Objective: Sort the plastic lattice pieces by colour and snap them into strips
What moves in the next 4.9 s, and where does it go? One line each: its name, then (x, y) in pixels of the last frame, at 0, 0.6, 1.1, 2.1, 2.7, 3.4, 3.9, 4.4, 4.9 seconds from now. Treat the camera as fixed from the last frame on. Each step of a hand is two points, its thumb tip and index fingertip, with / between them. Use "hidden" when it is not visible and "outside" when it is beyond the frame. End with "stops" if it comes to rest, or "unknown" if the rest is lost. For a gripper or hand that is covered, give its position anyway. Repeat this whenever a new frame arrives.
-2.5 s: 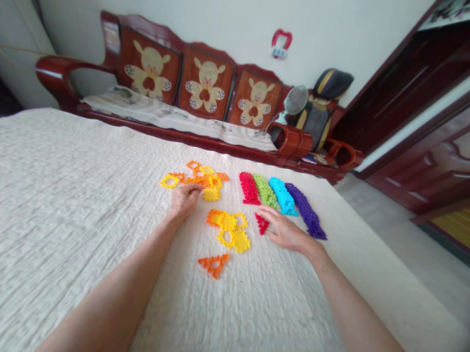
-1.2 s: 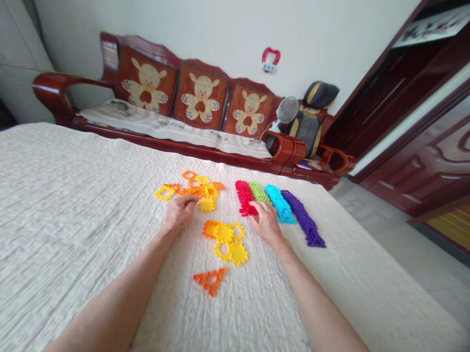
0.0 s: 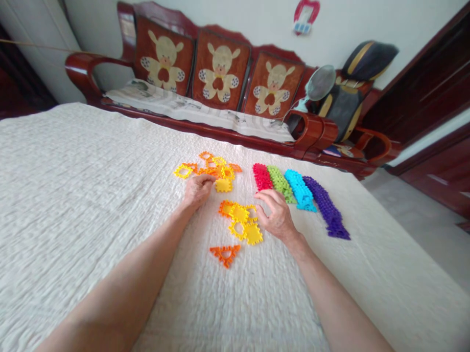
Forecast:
orange triangular lattice piece: (225, 255) (225, 255) (225, 255) (225, 255) (225, 255) (225, 255) (225, 255) (216, 250) (215, 241)
solid yellow square piece: (224, 185) (224, 185) (224, 185) (224, 185) (218, 192) (219, 194) (218, 196) (221, 193) (221, 193)
solid yellow square piece: (253, 234) (251, 234) (249, 234) (232, 228) (232, 228) (232, 228) (232, 228) (234, 226) (223, 231)
yellow piece with round hole: (239, 229) (239, 229) (238, 229) (213, 225) stops
solid yellow square piece: (239, 212) (239, 212) (237, 212) (210, 212) stops
orange square frame piece: (206, 156) (206, 156) (206, 156) (206, 156) (204, 156) (195, 165) stops
left hand: (210, 182)/(216, 181) (205, 181)/(213, 179) (205, 181)/(212, 180) (191, 176)/(197, 169) (186, 176)/(187, 164) (187, 175)/(187, 164) (188, 176)/(189, 165) (188, 178)/(190, 168) (182, 213)/(187, 201)
right hand: (258, 207)/(252, 197) (239, 256)/(218, 238) (240, 245)/(238, 210) (218, 166)/(218, 162) (207, 161)/(202, 158) (205, 166)/(201, 160) (219, 178)/(219, 169) (229, 234)/(234, 209) (211, 259)/(220, 225)

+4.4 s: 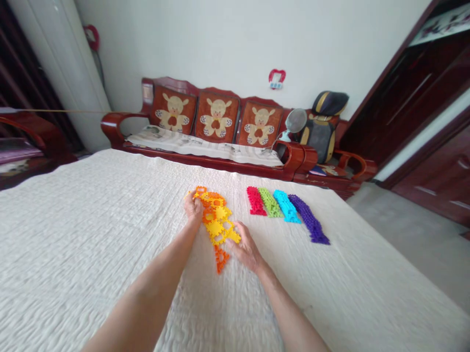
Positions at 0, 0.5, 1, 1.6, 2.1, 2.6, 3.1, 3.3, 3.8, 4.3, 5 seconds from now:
orange triangular lattice piece: (220, 258) (219, 253) (217, 252) (217, 252) (215, 244) hidden hidden hidden hidden hidden hidden
solid yellow square piece: (234, 236) (226, 240) (224, 238) (225, 243) (224, 243) (225, 242) (227, 236) (219, 231) hidden hidden hidden
left hand: (197, 200)/(198, 193) (194, 227)/(198, 218) (206, 243)/(211, 234) (206, 239)/(210, 228) (220, 253)/(220, 235) (215, 248)/(224, 243) (218, 240)/(227, 235) (216, 225)/(224, 219) (222, 222)/(225, 215) (214, 217)/(221, 214) (218, 213)/(222, 212)
right hand: (229, 240)/(233, 222) (217, 261)/(223, 234) (221, 249)/(228, 231) (223, 255)/(226, 234) (229, 255)/(228, 233) (243, 227)/(241, 214) (243, 225)/(238, 217) (243, 224)/(238, 217) (242, 225)/(237, 217) (234, 228)/(226, 222) (237, 226)/(233, 215)

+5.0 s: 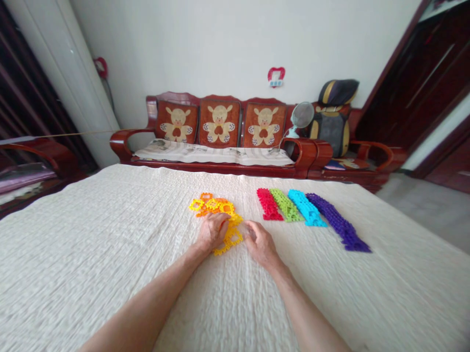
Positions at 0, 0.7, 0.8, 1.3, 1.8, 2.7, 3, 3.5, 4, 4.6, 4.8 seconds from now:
solid yellow square piece: (235, 219) (236, 219) (235, 219) (238, 223) (246, 220) (254, 227) (254, 228) (254, 227) (248, 195) (245, 193) (244, 193)
left hand: (226, 222)/(231, 220) (228, 219)/(233, 218) (227, 220)/(232, 216) (230, 223)/(235, 215) (232, 228)/(238, 216) (233, 229)/(239, 223) (229, 227)/(236, 226) (190, 203)/(193, 198) stops
right hand: (249, 235)/(244, 222) (247, 234)/(242, 223) (246, 233)/(243, 223) (247, 226)/(244, 227) (255, 224)/(252, 225) (258, 235)/(255, 220) (257, 234)/(254, 222) (256, 233)/(255, 221) (250, 198)/(249, 189) (249, 195)/(247, 194) (244, 195)/(240, 192)

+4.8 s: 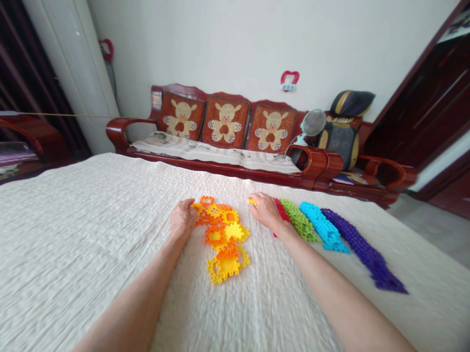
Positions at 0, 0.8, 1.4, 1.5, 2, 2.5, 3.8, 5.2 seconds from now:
yellow square frame piece: (231, 216) (233, 219) (250, 219) (251, 219) (251, 211) (254, 199) stops
solid yellow square piece: (234, 231) (234, 231) (234, 231) (234, 231) (234, 231) (234, 231) (235, 235) (253, 225)
right hand: (251, 205)/(247, 200) (238, 217)/(238, 213) (258, 223)/(254, 218) (257, 225)/(253, 217) (254, 217)/(251, 208) (254, 202)/(255, 196) (246, 246)/(234, 231) (258, 231)/(251, 223)

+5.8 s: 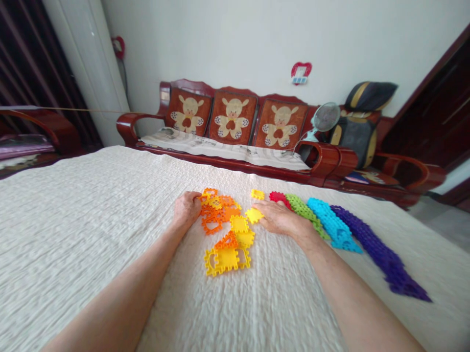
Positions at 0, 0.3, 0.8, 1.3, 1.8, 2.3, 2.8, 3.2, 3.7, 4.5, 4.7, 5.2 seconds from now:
solid yellow square piece: (254, 215) (255, 219) (259, 199) (258, 192) stops
solid yellow square piece: (239, 224) (239, 224) (239, 224) (239, 224) (239, 224) (240, 223) (251, 215) (252, 219) (251, 221) (253, 219) (253, 219) (266, 193)
right hand: (261, 219)/(251, 210) (261, 226)/(255, 219) (262, 208)/(259, 198) (259, 197)/(260, 190) (248, 218)/(242, 211) (243, 228)/(235, 221) (256, 217)/(248, 204) (251, 225)/(247, 208) (251, 226)/(246, 219) (254, 227)/(249, 213) (254, 227)/(249, 211) (269, 199)/(264, 187)

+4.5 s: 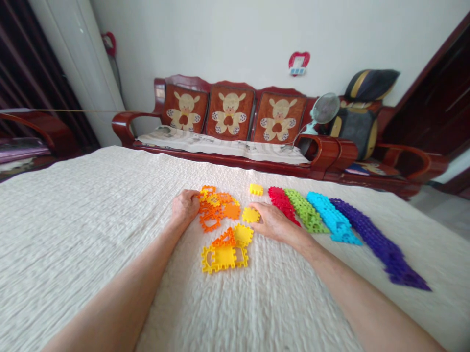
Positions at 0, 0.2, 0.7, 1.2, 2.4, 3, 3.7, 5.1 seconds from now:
solid yellow square piece: (251, 215) (251, 215) (263, 189) (255, 188) (254, 188) (254, 188) (254, 188) hidden
yellow square frame piece: hidden hidden hidden hidden (226, 201) (227, 210) (250, 213) (255, 189)
solid orange square piece: (231, 211) (231, 211) (231, 211) (231, 211) (233, 212) (233, 221) (230, 233) (230, 233)
right hand: (252, 223)/(247, 209) (252, 223)/(247, 208) (266, 195)/(261, 183) (260, 190)/(257, 179) (234, 205)/(235, 199) (229, 212)/(226, 209) (254, 217)/(247, 207) (254, 191)/(248, 183)

